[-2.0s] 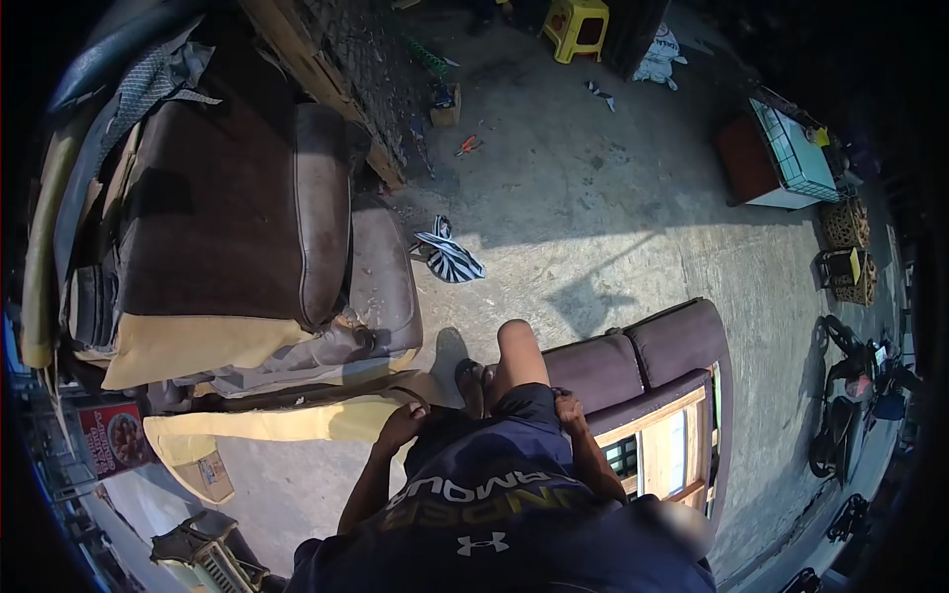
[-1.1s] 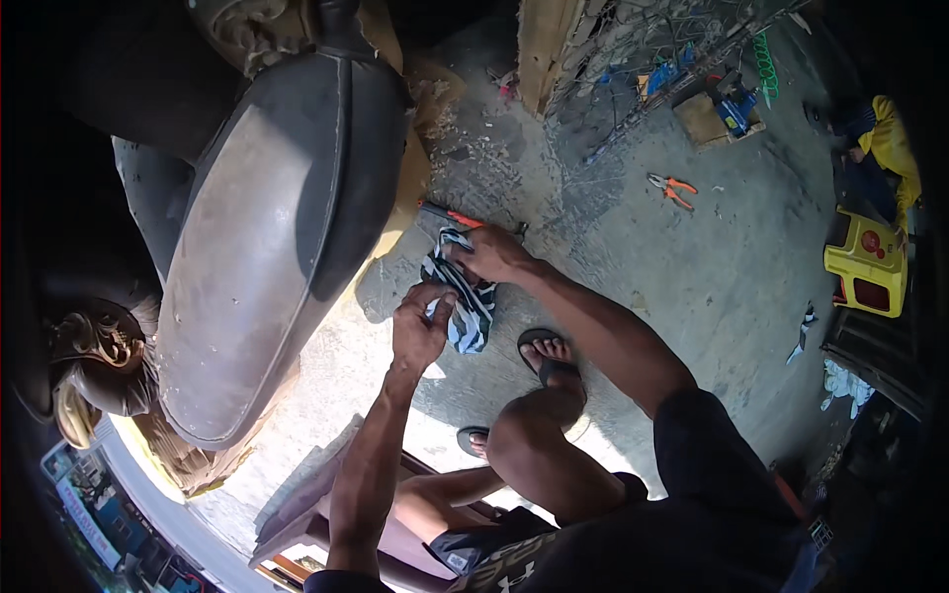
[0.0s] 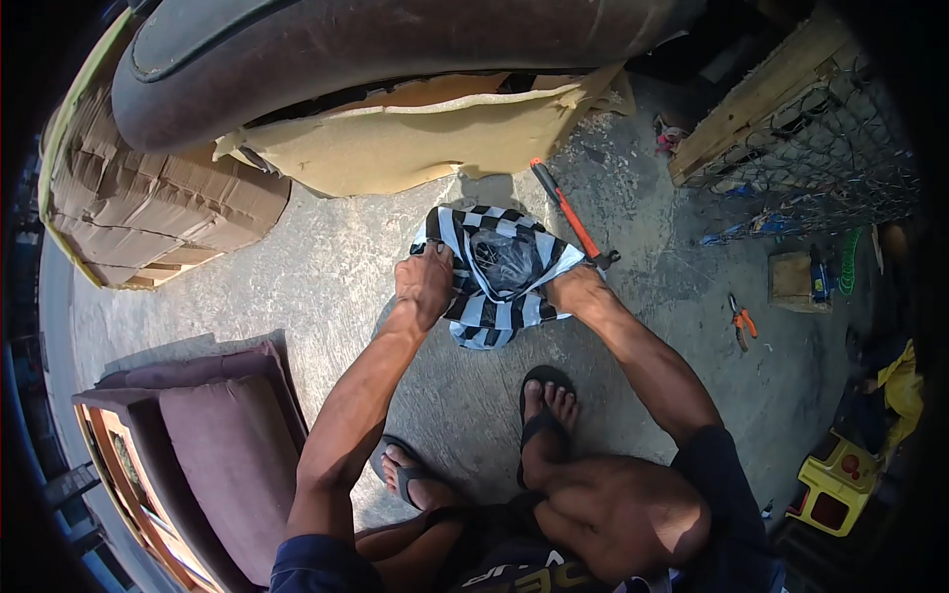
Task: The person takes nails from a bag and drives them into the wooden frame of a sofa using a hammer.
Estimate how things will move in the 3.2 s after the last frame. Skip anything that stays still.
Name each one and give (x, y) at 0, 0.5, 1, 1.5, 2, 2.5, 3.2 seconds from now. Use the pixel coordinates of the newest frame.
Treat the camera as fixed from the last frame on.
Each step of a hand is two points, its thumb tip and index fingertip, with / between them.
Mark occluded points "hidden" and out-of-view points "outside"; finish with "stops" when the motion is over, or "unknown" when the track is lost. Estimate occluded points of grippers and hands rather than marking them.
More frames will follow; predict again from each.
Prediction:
black and white striped plastic bag: (492, 279) (510, 272) (515, 277) (501, 298) (484, 301) (493, 295) (512, 301)
claw hammer with orange and black handle: (572, 216) (572, 216) (572, 216) (570, 233) (566, 284) (522, 217) (558, 256)
clear plastic bag of nails: (503, 258) (507, 261) (517, 271) (502, 292) (498, 280) (497, 282) (515, 305)
left hand: (448, 276)/(448, 255) (471, 279)/(470, 261) (477, 280)/(471, 272) (453, 314)/(453, 311) (458, 287)/(464, 268) (464, 292)/(448, 286) (474, 282)/(458, 292)
right hand: (542, 278)/(536, 263) (524, 221)/(524, 209) (637, 216)/(630, 219) (586, 273)/(596, 261) (548, 336)/(532, 319) (517, 262)/(522, 254) (563, 296)/(567, 276)

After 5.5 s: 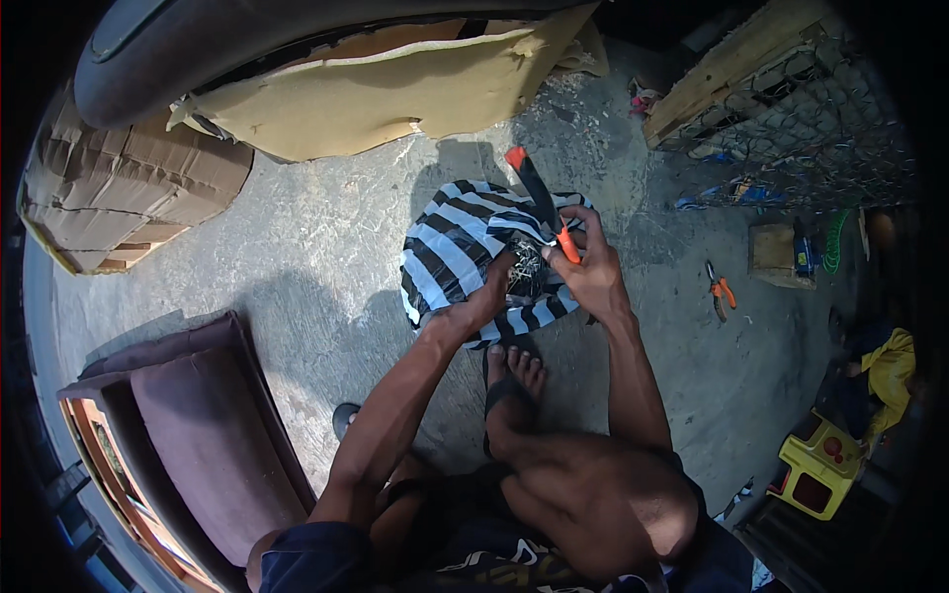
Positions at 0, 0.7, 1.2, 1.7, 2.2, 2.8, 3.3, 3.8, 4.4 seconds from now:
black and white striped plastic bag: (482, 259) (477, 263) (483, 258) (469, 264) (461, 264) (477, 261) (466, 253) (467, 267) (466, 268)
claw hammer with orange and black handle: (550, 213) (507, 213) (532, 167) (555, 196) (530, 249) (634, 241) (543, 246) (480, 224) (539, 230)
clear plastic bag of nails: (525, 265) (506, 247) (509, 257) (512, 255) (509, 280) (520, 253) (489, 248) (465, 244) (488, 255)
left hand: (498, 272)/(504, 252) (459, 242)/(463, 221) (470, 242)/(474, 218) (469, 268)/(482, 236) (478, 273)/(481, 240) (473, 288)/(473, 270) (490, 262)/(513, 261) (447, 209)/(451, 221) (451, 233)/(459, 245)
right hand: (551, 255)/(566, 216) (520, 244)/(536, 242) (526, 205)/(550, 183) (537, 239)/(538, 238) (521, 286)/(519, 272) (597, 259)/(596, 259) (515, 281)/(511, 284) (497, 241)/(497, 232) (527, 255)/(530, 250)

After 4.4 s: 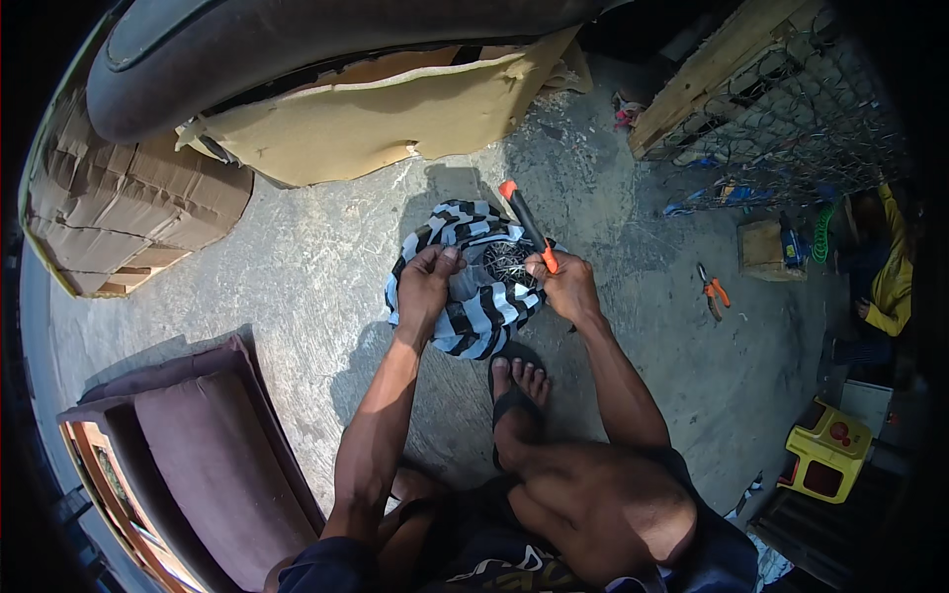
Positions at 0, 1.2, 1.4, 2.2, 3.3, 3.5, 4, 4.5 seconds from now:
claw hammer with orange and black handle: (538, 242) (577, 260) (530, 253) (401, 275) (129, 494) (116, 523) hidden hidden
left hand: (455, 248)/(463, 260) (493, 263)/(502, 260) (486, 264)/(498, 261) unknown
right hand: (529, 267)/(531, 262) (547, 274)/(544, 273) (525, 281)/(523, 270) (452, 329)/(478, 284) (140, 509)/(141, 496) (121, 540)/(121, 526) unknown

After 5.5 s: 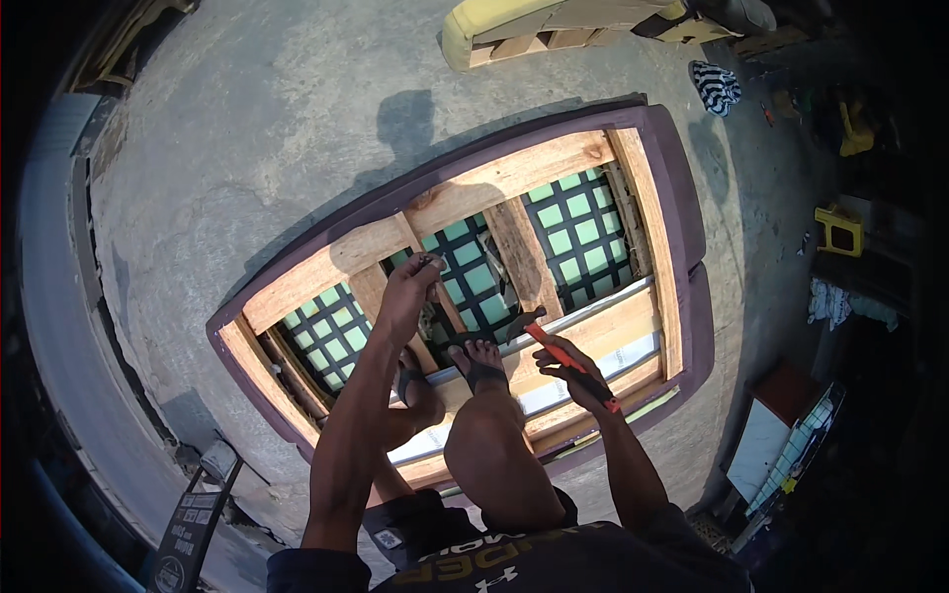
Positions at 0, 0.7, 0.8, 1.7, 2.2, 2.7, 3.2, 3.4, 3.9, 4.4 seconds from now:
claw hammer with orange and black handle: (564, 357) (528, 303) (534, 295) (539, 266) (519, 276) (583, 385) (588, 393) (582, 388) (588, 379) (623, 389)
handful of nails: (432, 261) (484, 241) (495, 253) (480, 261) (483, 267) (554, 326) (560, 338) (563, 340) (561, 338) (514, 305)
left hand: (437, 265)/(442, 273) (490, 241)/(493, 244) (499, 254)/(500, 259) (487, 264)/(484, 266) (489, 269)/(486, 270) (558, 328)/(556, 325) (560, 339)/(567, 338) (560, 339)/(569, 338) (560, 337)/(566, 336) (523, 310)/(506, 310)
right hand: (556, 365)/(546, 340) (522, 314)/(532, 296) (515, 301)/(521, 290) (525, 261)/(516, 267) (504, 285)/(500, 286) (572, 387)/(570, 381) (565, 400)/(579, 393) (563, 395)/(571, 390) (569, 387)/(577, 382) (596, 398)/(600, 392)

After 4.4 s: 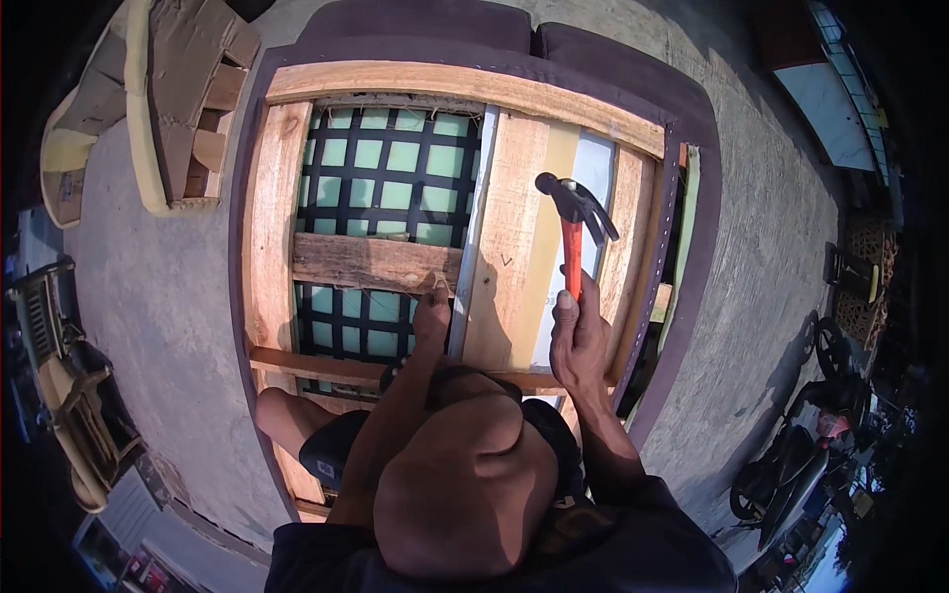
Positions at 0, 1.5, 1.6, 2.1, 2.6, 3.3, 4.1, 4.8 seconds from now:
claw hammer with orange and black handle: (572, 264) (566, 267) (566, 274) (566, 274) (566, 274) (574, 292) (501, 308) (523, 296)
handful of nails: (439, 283) (429, 304) (425, 299) (427, 304) (409, 307) (426, 298) (479, 303) (496, 303)
left hand: (446, 281)/(444, 292) (433, 299)/(435, 311) (432, 300)/(435, 312) (434, 301)/(438, 316) (412, 304)/(419, 315) (419, 303)/(425, 312) (471, 295)/(477, 294) (494, 310)/(500, 296)
right hand: (568, 303)/(572, 284) (552, 289)/(567, 270) (535, 282)/(548, 264) (518, 263)/(518, 268) (521, 284)/(526, 272) (558, 293)/(563, 294) (481, 315)/(488, 319) (506, 302)/(516, 313)

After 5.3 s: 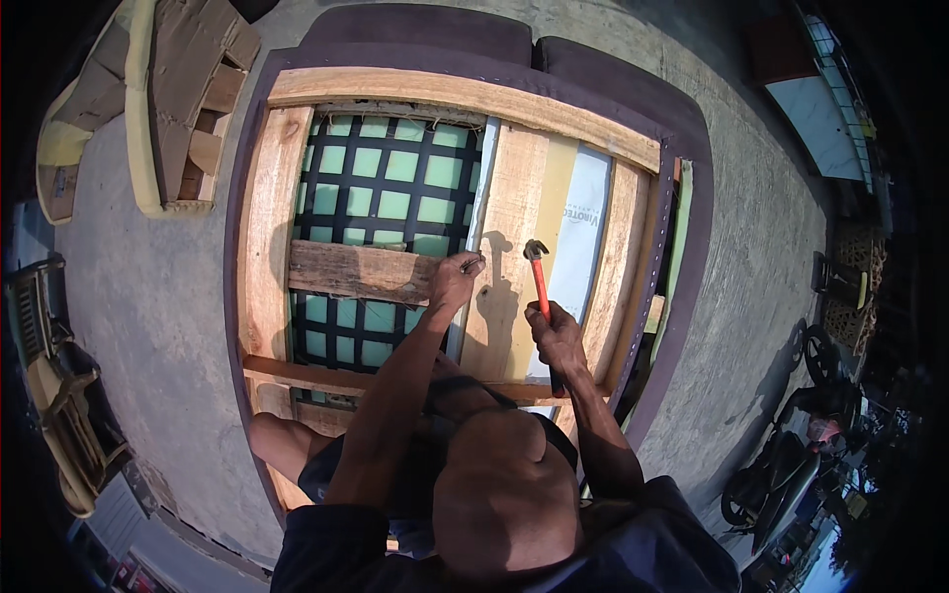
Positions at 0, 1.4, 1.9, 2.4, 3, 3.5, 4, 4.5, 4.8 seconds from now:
claw hammer with orange and black handle: (544, 305) (519, 305) (582, 310) (550, 283) (564, 322) (551, 324) (552, 315) (541, 313) (543, 310)
handful of nails: (474, 264) (442, 314) (432, 294) (422, 297) (428, 299) (421, 299) (442, 309) (462, 301) (481, 313)
left hand: (483, 263)/(479, 257) (437, 292)/(443, 295) (430, 287)/(440, 287) (424, 286)/(425, 288) (432, 294)/(435, 297) (425, 290)/(425, 292) (451, 302)/(450, 302) (474, 297)/(470, 294) (486, 310)/(483, 305)
right hand: (531, 311)/(533, 311) (515, 312)/(520, 302) (551, 317)/(562, 301) (529, 313)/(533, 303) (530, 320)/(537, 308) (521, 322)/(529, 321) (551, 323)/(553, 323) (545, 321)/(548, 318) (547, 321)/(552, 313)

